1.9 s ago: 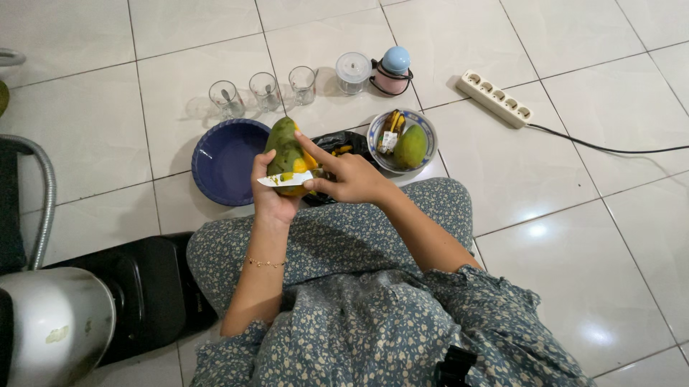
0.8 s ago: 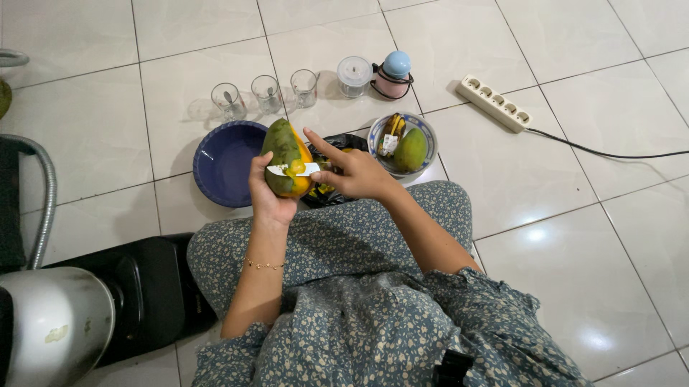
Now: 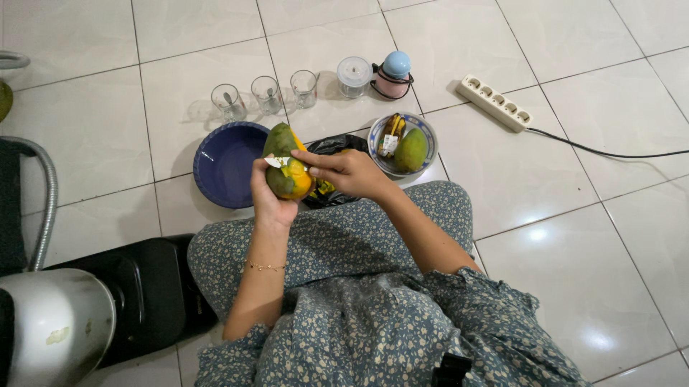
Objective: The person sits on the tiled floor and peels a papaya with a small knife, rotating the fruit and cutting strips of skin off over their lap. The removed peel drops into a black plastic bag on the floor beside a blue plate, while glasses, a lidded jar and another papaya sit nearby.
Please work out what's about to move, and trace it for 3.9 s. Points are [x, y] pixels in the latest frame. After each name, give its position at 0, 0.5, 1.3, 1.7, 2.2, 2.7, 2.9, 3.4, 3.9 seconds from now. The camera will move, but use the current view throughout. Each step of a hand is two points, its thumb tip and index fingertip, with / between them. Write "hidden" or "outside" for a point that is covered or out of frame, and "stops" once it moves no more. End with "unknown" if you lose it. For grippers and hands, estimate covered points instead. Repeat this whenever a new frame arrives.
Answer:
small knife: [299, 163] [305, 140] [305, 168] [302, 184] [329, 143] [332, 128] [334, 133] [304, 179] [302, 178]
left hand: [266, 157]/[284, 151] [265, 156]/[284, 150] [261, 154]/[272, 146] [269, 156]/[263, 151] [266, 155]/[264, 150] [264, 155]/[265, 151] [265, 155]/[263, 151] [269, 158]/[267, 139] [272, 158]/[269, 138]
right hand: [312, 175]/[293, 153] [321, 156]/[311, 131] [319, 179]/[310, 140] [310, 191]/[287, 159] [335, 153]/[330, 138] [342, 146]/[334, 128] [338, 146]/[333, 122] [316, 189]/[304, 137] [315, 188]/[305, 131]

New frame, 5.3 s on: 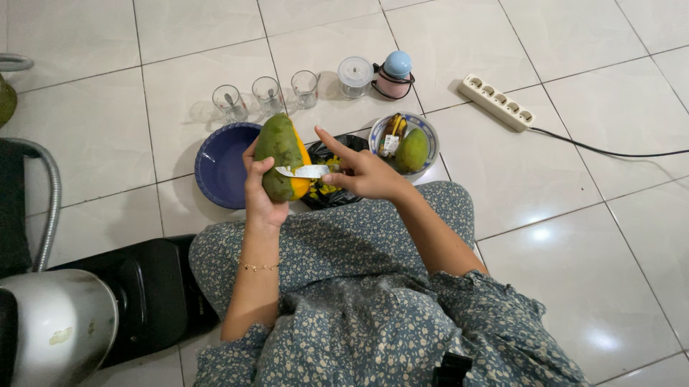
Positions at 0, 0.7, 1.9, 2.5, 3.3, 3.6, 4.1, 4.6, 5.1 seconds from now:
partly peeled green and orange papaya: [282, 158] [285, 159] [282, 162] [284, 164] [286, 164] [281, 163] [290, 166] [292, 168] [281, 164]
small knife: [315, 171] [301, 168] [335, 135] [306, 173] [300, 172] [312, 169] [309, 167] [303, 156] [334, 132]
left hand: [268, 160]/[263, 139] [269, 160]/[267, 141] [266, 160]/[263, 146] [267, 166]/[266, 146] [270, 164]/[269, 144] [267, 166]/[261, 142] [278, 169]/[272, 145] [280, 168]/[276, 148] [265, 165]/[261, 148]
right hand: [325, 181]/[320, 125] [316, 180]/[298, 156] [347, 155]/[322, 140] [315, 183]/[306, 134] [313, 183]/[307, 129] [321, 180]/[317, 127] [320, 179]/[308, 137] [321, 170]/[309, 149] [341, 150]/[324, 133]

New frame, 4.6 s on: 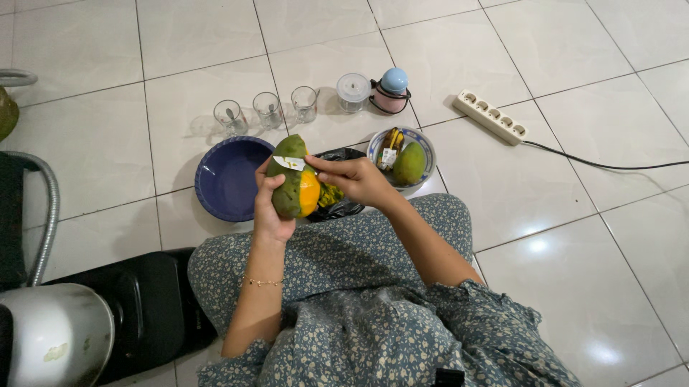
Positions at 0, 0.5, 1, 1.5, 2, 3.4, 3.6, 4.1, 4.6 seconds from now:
small knife: [303, 166] [333, 142] [326, 139] [309, 186] [303, 186] [310, 172] [306, 171] [303, 169] [322, 139]
left hand: [280, 178]/[276, 157] [266, 175]/[261, 158] [266, 175]/[262, 157] [272, 175]/[267, 153] [276, 175]/[270, 153] [275, 177]/[268, 152] [277, 179]/[272, 154] [275, 178]/[272, 154] [266, 173]/[267, 152]
right hand: [320, 179]/[309, 159] [340, 160]/[323, 143] [335, 159]/[327, 127] [319, 197]/[307, 146] [315, 196]/[304, 142] [319, 184]/[312, 135] [317, 183]/[306, 141] [316, 179]/[301, 158] [336, 159]/[321, 138]

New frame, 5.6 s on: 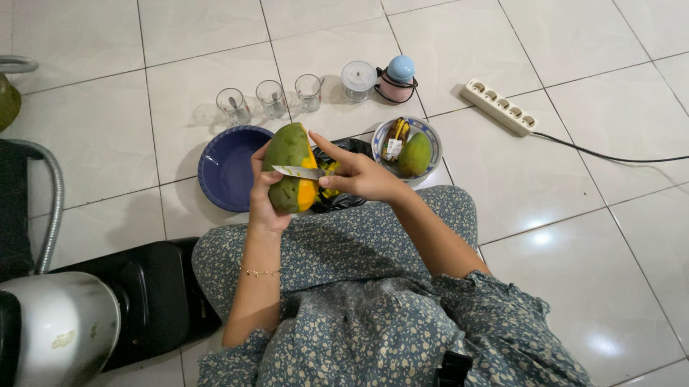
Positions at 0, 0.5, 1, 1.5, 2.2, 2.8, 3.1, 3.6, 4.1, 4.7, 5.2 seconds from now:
small knife: [311, 173] [309, 168] [318, 163] [312, 160] [312, 134] [337, 129] [320, 159] [308, 173] [303, 170] [315, 164] [309, 166]
right hand: [323, 185]/[313, 131] [317, 180]/[315, 124] [325, 175]/[322, 123] [320, 171]/[307, 135] [330, 154]/[321, 129] [342, 148]/[325, 127] [331, 171]/[321, 128] [321, 183]/[309, 135] [317, 180]/[307, 127] [327, 175]/[316, 128] [322, 176]/[314, 123]

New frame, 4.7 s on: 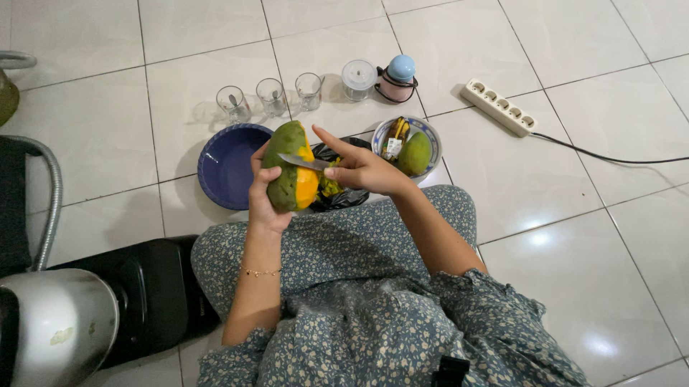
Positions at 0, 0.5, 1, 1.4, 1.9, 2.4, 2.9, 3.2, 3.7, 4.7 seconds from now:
small knife: [315, 164] [310, 166] [314, 161] [315, 154] [307, 142] [332, 126] [317, 167] [317, 168] [308, 162] [305, 149]
right hand: [328, 176]/[316, 129] [322, 176]/[314, 124] [323, 171]/[320, 121] [327, 167]/[320, 125] [327, 160]/[315, 137] [344, 149]/[324, 128] [330, 178]/[319, 129] [327, 178]/[315, 129] [320, 173]/[314, 122] [321, 162]/[307, 132]

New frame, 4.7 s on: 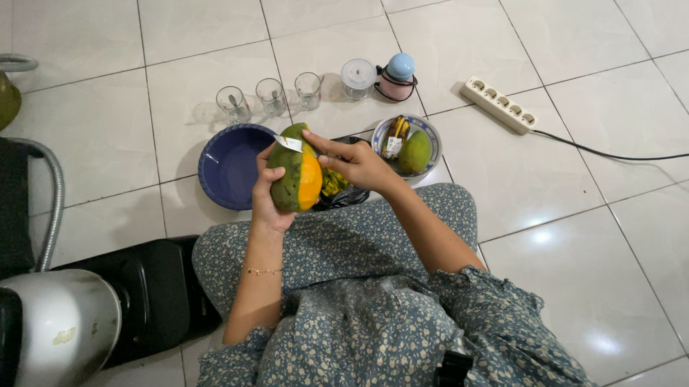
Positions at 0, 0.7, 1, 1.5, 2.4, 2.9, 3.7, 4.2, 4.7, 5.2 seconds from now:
small knife: [304, 148] [306, 138] [330, 126] [313, 155] [314, 151] [315, 146] [313, 141] [324, 126] [324, 133] [305, 174]
left hand: [279, 170]/[280, 145] [278, 166]/[280, 145] [267, 164]/[270, 142] [272, 168]/[274, 144] [265, 171]/[271, 142] [277, 173]/[281, 145] [280, 172]/[283, 145] [265, 163]/[291, 149] [256, 159]/[287, 151] [259, 157]/[279, 145]
right hand: [320, 162]/[306, 132] [325, 154]/[313, 130] [336, 146]/[323, 126] [323, 167]/[317, 122] [323, 163]/[317, 121] [324, 158]/[316, 117] [322, 153]/[308, 126] [335, 143]/[325, 118] [332, 149]/[325, 118] [315, 184]/[301, 142]

